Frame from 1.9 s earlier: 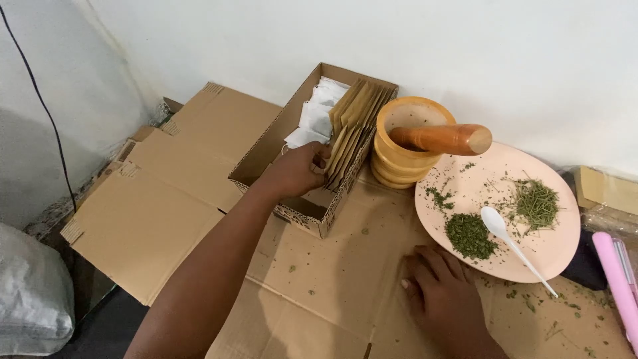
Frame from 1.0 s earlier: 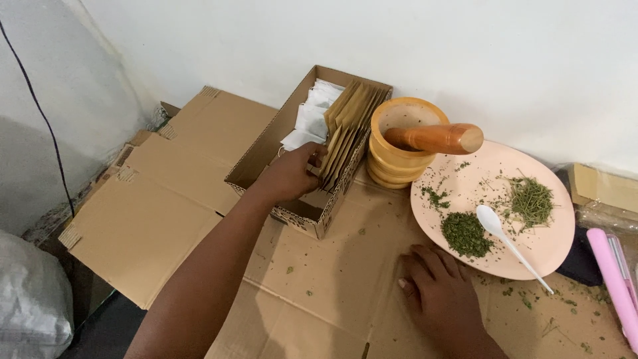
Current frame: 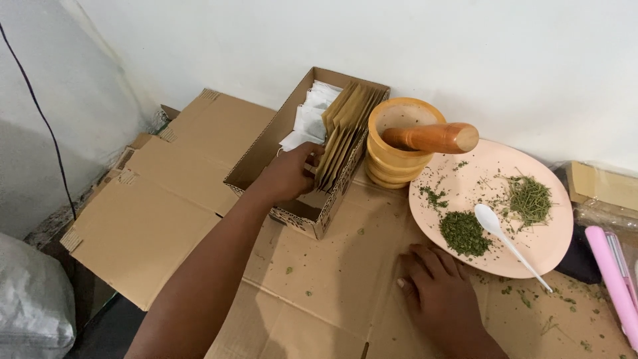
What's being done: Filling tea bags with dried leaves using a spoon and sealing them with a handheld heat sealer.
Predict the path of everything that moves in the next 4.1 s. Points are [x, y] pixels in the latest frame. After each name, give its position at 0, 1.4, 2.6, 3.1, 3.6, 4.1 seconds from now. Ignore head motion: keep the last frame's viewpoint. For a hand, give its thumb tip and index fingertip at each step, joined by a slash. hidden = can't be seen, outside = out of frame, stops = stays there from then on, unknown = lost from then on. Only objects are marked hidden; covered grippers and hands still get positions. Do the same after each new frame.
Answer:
left hand: [307, 185]/[322, 153] [308, 185]/[322, 156] [309, 185]/[322, 158] [306, 184]/[322, 159] [308, 184]/[323, 163] [306, 171]/[315, 155]

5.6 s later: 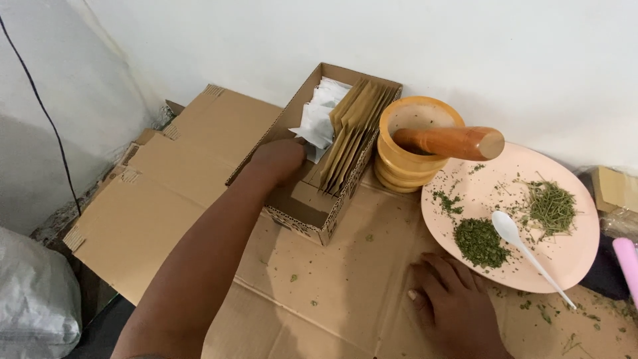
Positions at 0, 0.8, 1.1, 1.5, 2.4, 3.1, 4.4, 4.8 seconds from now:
white tea bag with string: hidden hidden hidden [315, 166] [482, 289] [527, 257] [524, 265] [519, 268]
left hand: [296, 162]/[298, 166] [311, 161]/[292, 164] [283, 162]/[296, 160] [295, 154]/[323, 142] [528, 281]/[539, 262] [497, 263]/[496, 254] [490, 257]/[496, 253] [505, 272]/[494, 246]
right hand: [414, 290]/[413, 271] [415, 292]/[416, 270] [418, 294]/[417, 272] [437, 298]/[433, 279] [486, 281]/[486, 279] [536, 269]/[534, 268] [543, 268]/[550, 258] [540, 267]/[548, 257]

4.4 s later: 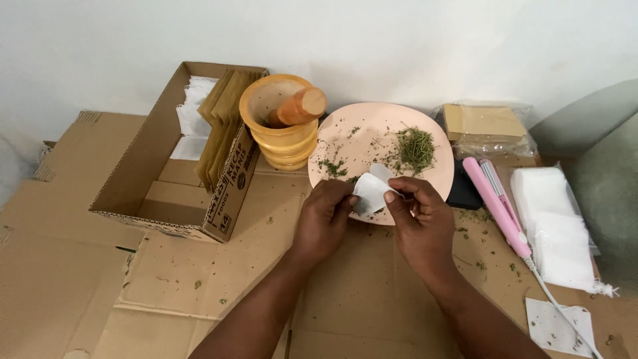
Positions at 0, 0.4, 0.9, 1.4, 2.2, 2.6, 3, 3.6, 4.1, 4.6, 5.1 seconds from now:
left hand: [354, 197]/[356, 191] [367, 206]/[356, 187] [367, 205]/[358, 187] [362, 203]/[361, 189] [366, 209]/[363, 187] [372, 214]/[369, 191] [373, 214]/[370, 194] [365, 210]/[365, 189] [362, 210]/[362, 190] stops
right hand: [390, 192]/[392, 182] [387, 192]/[391, 181] [382, 197]/[386, 187] [384, 197]/[386, 188] [387, 195]/[389, 193] stops

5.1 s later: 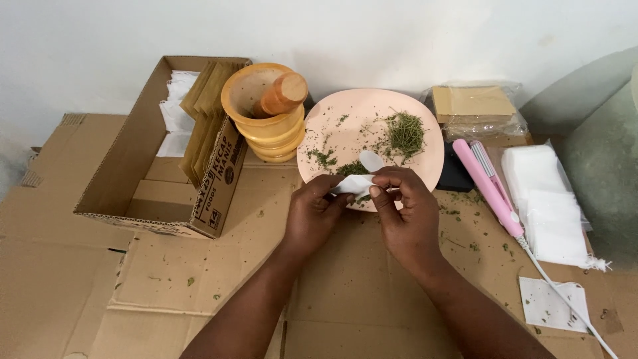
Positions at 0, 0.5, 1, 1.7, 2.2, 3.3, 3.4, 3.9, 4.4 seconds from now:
white tea bag with string: [354, 185] [358, 185] [325, 183] [318, 192] stops
left hand: [351, 193]/[348, 178] [355, 192]/[351, 177] [325, 193]/[324, 185] [312, 205]/[309, 195] [313, 198]/[313, 192] [310, 194]/[300, 199] [311, 197]/[304, 199] [311, 201]/[307, 197] [314, 204]/[310, 197]
right hand: [374, 185]/[375, 181] [381, 184]/[385, 168] [380, 181]/[384, 165] [380, 183]/[383, 168] [379, 183]/[382, 168] [498, 149]/[496, 146] [495, 149]/[491, 147] [456, 158]/[455, 149] [395, 184]/[395, 175]

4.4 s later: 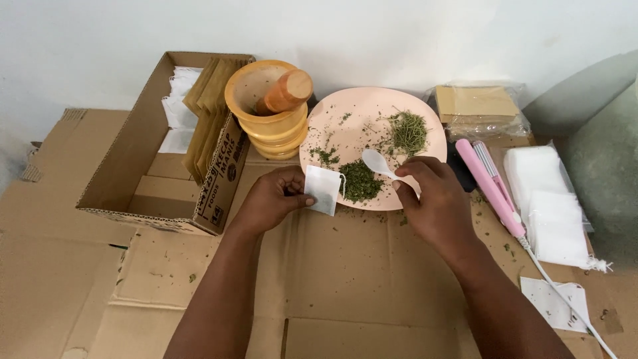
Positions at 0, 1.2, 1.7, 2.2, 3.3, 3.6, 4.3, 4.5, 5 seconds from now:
white tea bag with string: [322, 189] [322, 189] [322, 190] [329, 191] [347, 195] [347, 197] [345, 205] stops
pink handheld heat sealer: [490, 186] [490, 186] [490, 186] [490, 186] [483, 150] [402, 185] [376, 194] stops
left hand: [317, 201]/[313, 194] [316, 198]/[314, 189] [316, 203]/[306, 196] [324, 207]/[320, 198] [337, 212]/[340, 197] stops
right hand: [398, 182]/[398, 173] [399, 183]/[400, 175] [466, 157]/[465, 145] [426, 181]/[424, 168] [469, 179]/[486, 136] [400, 212]/[406, 168] [382, 206]/[386, 178] stops

